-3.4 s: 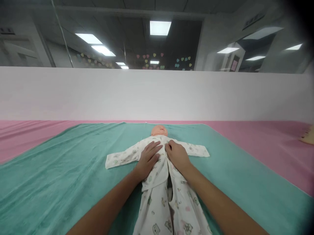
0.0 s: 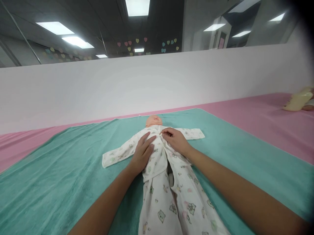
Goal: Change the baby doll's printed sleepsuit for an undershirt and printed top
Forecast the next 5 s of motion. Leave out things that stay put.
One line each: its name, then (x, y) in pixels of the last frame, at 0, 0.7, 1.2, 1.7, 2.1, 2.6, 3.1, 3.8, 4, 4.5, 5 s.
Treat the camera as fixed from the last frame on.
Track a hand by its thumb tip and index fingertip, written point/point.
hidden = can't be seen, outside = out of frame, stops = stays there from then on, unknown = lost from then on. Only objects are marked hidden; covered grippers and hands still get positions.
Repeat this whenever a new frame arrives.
baby doll with white cloth body: (158, 142) (158, 142) (158, 142) (158, 142) (158, 142) (158, 142) (158, 142) (158, 142) (158, 142) (156, 146) (158, 150)
white printed long-sleeved top: (159, 151) (160, 153) (161, 154) (161, 154) (162, 153) (160, 144) (162, 142) (157, 142) (134, 153) (135, 158) (133, 157)
left hand: (152, 145)/(156, 137) (155, 150)/(159, 142) (158, 153)/(164, 145) (156, 152)/(163, 146) (156, 153)/(165, 147) (157, 151)/(153, 154) (148, 146)/(144, 150) (114, 149)/(115, 148) (121, 146)/(123, 141) (130, 144)/(129, 142) (128, 142)/(128, 143)
right hand: (165, 135)/(162, 135) (160, 148)/(170, 149) (170, 155)/(177, 154) (168, 145)/(169, 147) (169, 139)/(170, 142) (192, 131)/(193, 134) (198, 132)/(199, 133) (198, 128)/(196, 127) (179, 123)/(177, 121) (140, 146)/(139, 139) (135, 147)/(135, 142)

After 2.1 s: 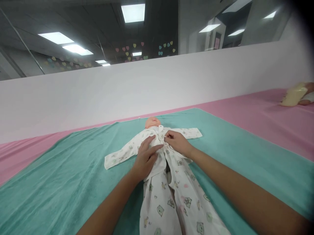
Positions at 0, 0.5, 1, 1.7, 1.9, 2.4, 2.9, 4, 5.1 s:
baby doll with white cloth body: (158, 142) (158, 142) (158, 142) (158, 142) (158, 142) (156, 146) (157, 150) (162, 145) (161, 141)
white printed long-sleeved top: (160, 153) (159, 144) (160, 142) (156, 142) (134, 154) (135, 159) (133, 158) (134, 158) (183, 140)
left hand: (155, 152)/(163, 147) (155, 151)/(152, 154) (147, 147)/(144, 151) (115, 151)/(116, 150) (122, 148)/(124, 143) (131, 146)/(130, 144) (129, 144)/(128, 144) (118, 143)/(122, 150) (123, 144)/(124, 144)
right hand: (167, 139)/(168, 142) (189, 130)/(191, 133) (195, 132)/(197, 132) (195, 128)/(194, 127) (175, 123)/(174, 122) (140, 147)/(140, 141) (136, 148)/(135, 143) (143, 140)/(145, 134) (189, 133)/(189, 131)

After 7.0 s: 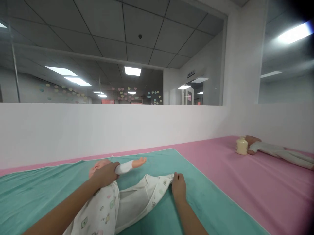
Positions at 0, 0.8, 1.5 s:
baby doll with white cloth body: (102, 195) (108, 197) (108, 197)
white printed split trousers: (96, 215) (96, 215) outside
left hand: (117, 175)/(120, 173) (87, 198)/(89, 196) (89, 207)/(90, 202)
right hand: (178, 172)/(174, 178) (137, 191)/(135, 185) (122, 210)/(127, 195)

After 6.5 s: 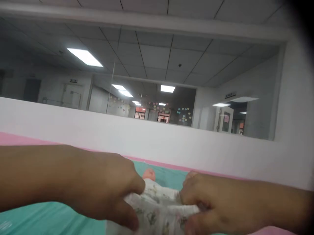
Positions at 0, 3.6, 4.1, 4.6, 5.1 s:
baby doll with white cloth body: (149, 178) (99, 170) (89, 173) (82, 176) (88, 175)
white printed long-sleeved top: (161, 202) (161, 202) (161, 202) (161, 202) (150, 200)
white printed split trousers: (157, 212) (120, 234) stops
left hand: (138, 205)/(127, 199) (95, 166)/(96, 170) unknown
right hand: (192, 198)/(201, 198) (114, 157)/(113, 160) unknown

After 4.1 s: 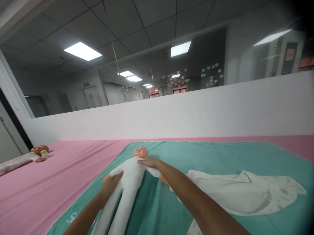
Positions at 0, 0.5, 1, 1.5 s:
baby doll with white cloth body: (141, 173) (132, 175) (138, 174) (138, 174)
white printed long-sleeved top: (240, 193) (240, 193) (249, 192) (297, 191)

